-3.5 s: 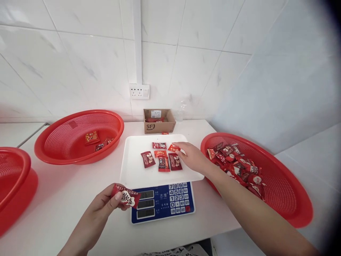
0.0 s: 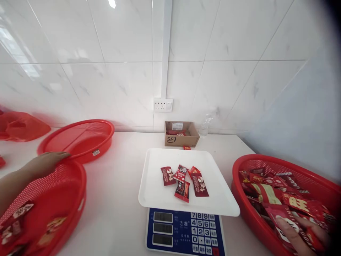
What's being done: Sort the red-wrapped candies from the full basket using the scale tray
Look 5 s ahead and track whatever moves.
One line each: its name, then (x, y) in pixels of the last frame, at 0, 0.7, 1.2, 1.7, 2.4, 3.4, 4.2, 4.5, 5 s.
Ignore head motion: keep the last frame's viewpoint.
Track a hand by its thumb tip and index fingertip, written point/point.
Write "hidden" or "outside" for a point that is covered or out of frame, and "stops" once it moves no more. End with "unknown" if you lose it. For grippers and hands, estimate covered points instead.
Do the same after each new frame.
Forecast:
small orange candy: (195, 172) (195, 172) (195, 172) (195, 172) (195, 172) (195, 172) (181, 153) (159, 154) (117, 156)
maroon candy packet: (168, 176) (168, 176) (170, 178) (158, 172) (134, 159) stops
red and white patterned candy: (181, 173) (181, 173) (181, 173) (181, 173) (176, 162) hidden (126, 156) stops
red and black candy: (182, 191) (182, 191) (182, 191) (182, 191) (182, 191) (139, 141) (107, 158) stops
red plastic basket: (37, 210) (54, 185) stops
red plastic basket with sticker: (77, 141) (114, 149) (119, 147) stops
left hand: (57, 158)/(70, 154) (101, 173)/(103, 165) (170, 183)/(175, 171) (142, 152)/(148, 147) (170, 163)/(175, 163) (144, 144)/(144, 146) (163, 155)/(172, 149) (143, 147)/(147, 144) (199, 193)/(204, 191)

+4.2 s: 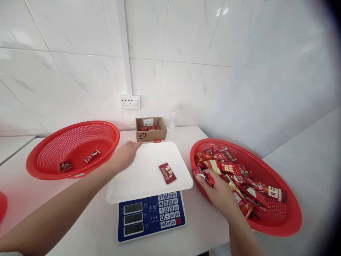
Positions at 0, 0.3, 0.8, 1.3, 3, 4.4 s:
dark red candy with white label: (201, 176) (200, 176) (201, 177) (200, 175) (149, 164) (149, 164)
small orange candy: (210, 181) (210, 181) (212, 181) (211, 180) (165, 164) (165, 164)
small orange candy: (136, 144) (117, 148) (64, 157) stops
left hand: (131, 151)/(140, 144) (109, 146)/(114, 143) (163, 178)/(168, 176) (103, 146)/(106, 143) (108, 154)/(110, 151) (114, 160)/(116, 158)
right hand: (198, 175)/(199, 174) (197, 175)/(198, 175) (198, 176)/(199, 175) (196, 176)/(199, 175) (198, 168)/(198, 161) (203, 161)/(204, 159)

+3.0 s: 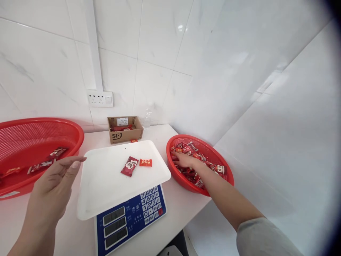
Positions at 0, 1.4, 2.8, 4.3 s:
red packet with gold lettering: hidden hidden (142, 170) (133, 177)
left hand: (79, 161)/(80, 158) (89, 167)/(90, 164) (93, 170)/(96, 167) (112, 181)/(115, 170)
right hand: (174, 161)/(173, 156) (176, 155)/(177, 153) (123, 145)/(122, 147) (123, 204)/(121, 172)

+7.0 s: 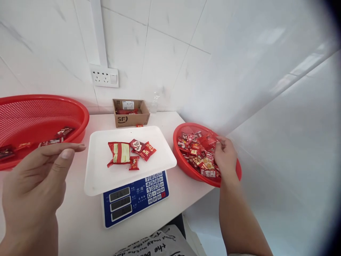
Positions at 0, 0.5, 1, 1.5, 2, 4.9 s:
red snack packet with large gold character: hidden hidden (193, 147) (143, 152) (135, 155) (135, 155)
right hand: (219, 142)/(216, 137) (198, 143)/(196, 137) (198, 150)/(193, 142) (147, 156)/(143, 141) (155, 150)/(150, 142) unknown

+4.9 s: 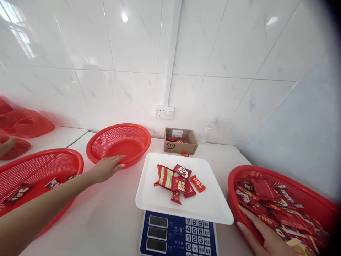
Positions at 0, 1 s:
left hand: (125, 164)/(126, 157) (156, 153)/(157, 144)

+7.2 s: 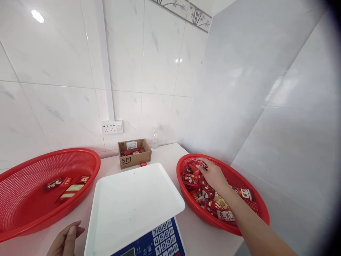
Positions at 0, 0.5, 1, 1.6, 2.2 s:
small red candy packet: hidden (137, 195) (106, 197) (106, 197) hidden
red packet with round white logo: (200, 165) (149, 174) (135, 199) (133, 201) hidden
right hand: (197, 164)/(193, 160) (144, 175)/(143, 170) (140, 178)/(142, 176) (129, 207)/(130, 187) (108, 214)/(112, 209)

